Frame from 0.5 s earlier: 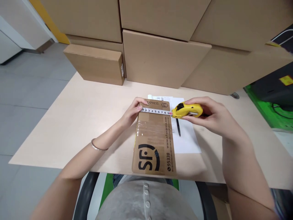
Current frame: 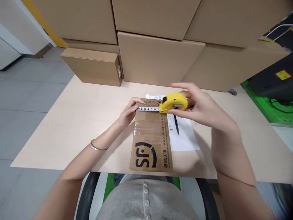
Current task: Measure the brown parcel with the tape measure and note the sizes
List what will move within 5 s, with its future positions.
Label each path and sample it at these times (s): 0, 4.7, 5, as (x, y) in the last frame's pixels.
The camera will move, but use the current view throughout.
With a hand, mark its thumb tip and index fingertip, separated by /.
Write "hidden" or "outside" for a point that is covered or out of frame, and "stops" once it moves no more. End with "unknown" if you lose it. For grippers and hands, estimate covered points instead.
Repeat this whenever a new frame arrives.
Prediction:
brown SF Express parcel: (152, 133) (148, 143) (149, 141)
yellow tape measure: (174, 103) (167, 146) (167, 146)
black pen: (176, 123) (191, 118) (179, 116)
left hand: (139, 106)/(143, 105) (123, 127)/(128, 120) (125, 125)/(129, 119)
right hand: (168, 113)/(167, 90) (172, 126)/(178, 131) (176, 123)/(185, 131)

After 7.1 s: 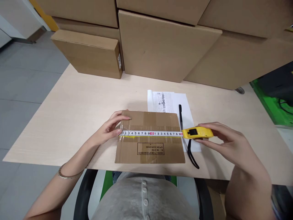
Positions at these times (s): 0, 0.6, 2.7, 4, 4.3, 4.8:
brown SF Express parcel: (150, 137) (150, 136) hidden (158, 131) (155, 129) (162, 138)
yellow tape measure: (198, 133) (162, 130) (140, 126) (132, 130) (233, 128) (188, 105)
right hand: (198, 139)/(197, 127) (160, 140)/(158, 128) (136, 134)/(124, 121) (132, 136)/(116, 124) (214, 125)/(215, 118) (186, 99)/(183, 106)

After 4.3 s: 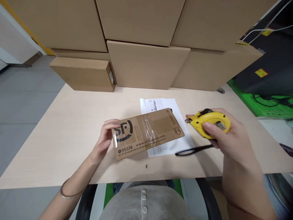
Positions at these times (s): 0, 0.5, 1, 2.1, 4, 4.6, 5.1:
brown SF Express parcel: (147, 133) (153, 141) (150, 141) (138, 141) hidden (140, 140) (141, 144)
yellow tape measure: (211, 124) (173, 109) (141, 110) (170, 107) (159, 139) (163, 153) (163, 153)
black pen: (167, 114) (167, 114) (167, 114) (167, 114) (167, 114) (173, 120) (194, 132)
left hand: (110, 140)/(118, 127) (154, 186)/(154, 158) (126, 102)/(138, 106) (126, 105)/(134, 105) unknown
right hand: (194, 123)/(195, 117) (169, 105)/(169, 110) (136, 118)/(133, 107) (164, 114)/(161, 107) (159, 130)/(163, 127) (173, 127)/(177, 134) (169, 134)/(178, 136)

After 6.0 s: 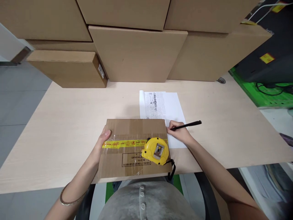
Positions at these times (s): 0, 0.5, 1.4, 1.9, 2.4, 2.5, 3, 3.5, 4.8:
yellow tape measure: (157, 151) (157, 151) (157, 151) (157, 151) (157, 151) (157, 151) (159, 152) (121, 141) (158, 137)
black pen: (185, 125) (186, 125) (182, 124) (181, 125) (173, 115) (176, 116) (164, 119) stops
right hand: (162, 128)/(173, 131) (162, 129)/(172, 131) (162, 130)/(172, 131) (162, 129)/(172, 130) (173, 122)/(178, 131) (175, 122)/(179, 131) (155, 160)/(152, 136) (114, 149)/(100, 137) (152, 146)/(150, 135)

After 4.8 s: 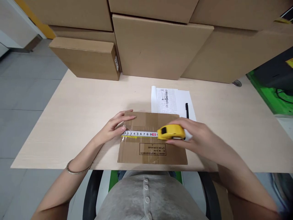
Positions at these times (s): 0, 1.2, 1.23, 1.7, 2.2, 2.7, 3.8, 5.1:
brown SF Express parcel: (152, 138) (157, 132) (157, 130) (156, 127) (155, 130) (155, 126) (167, 129) (153, 130)
yellow tape measure: (172, 133) hidden hidden (224, 148) (135, 124) (215, 124) (237, 131) (149, 103)
left hand: (125, 128)/(135, 117) (100, 114)/(123, 106) (101, 115)/(122, 107) (112, 126)/(128, 111) (117, 120)/(123, 116) (120, 122)/(124, 114) (123, 127)/(134, 107) (125, 90)/(144, 95)

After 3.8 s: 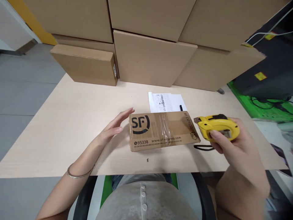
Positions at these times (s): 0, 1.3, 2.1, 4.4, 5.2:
brown SF Express parcel: (163, 130) (150, 132) (151, 132) hidden (144, 142)
yellow tape measure: (219, 128) (148, 105) (182, 107) (173, 142) (173, 142)
black pen: (181, 108) (181, 108) (181, 108) (182, 114) (189, 122)
left hand: (121, 129)/(132, 110) (124, 94)/(142, 99) (140, 106)/(142, 103) unknown
right hand: (208, 130)/(215, 125) (140, 115)/(138, 99) (176, 115)/(174, 103) (182, 116)/(185, 122) (173, 126)/(177, 128)

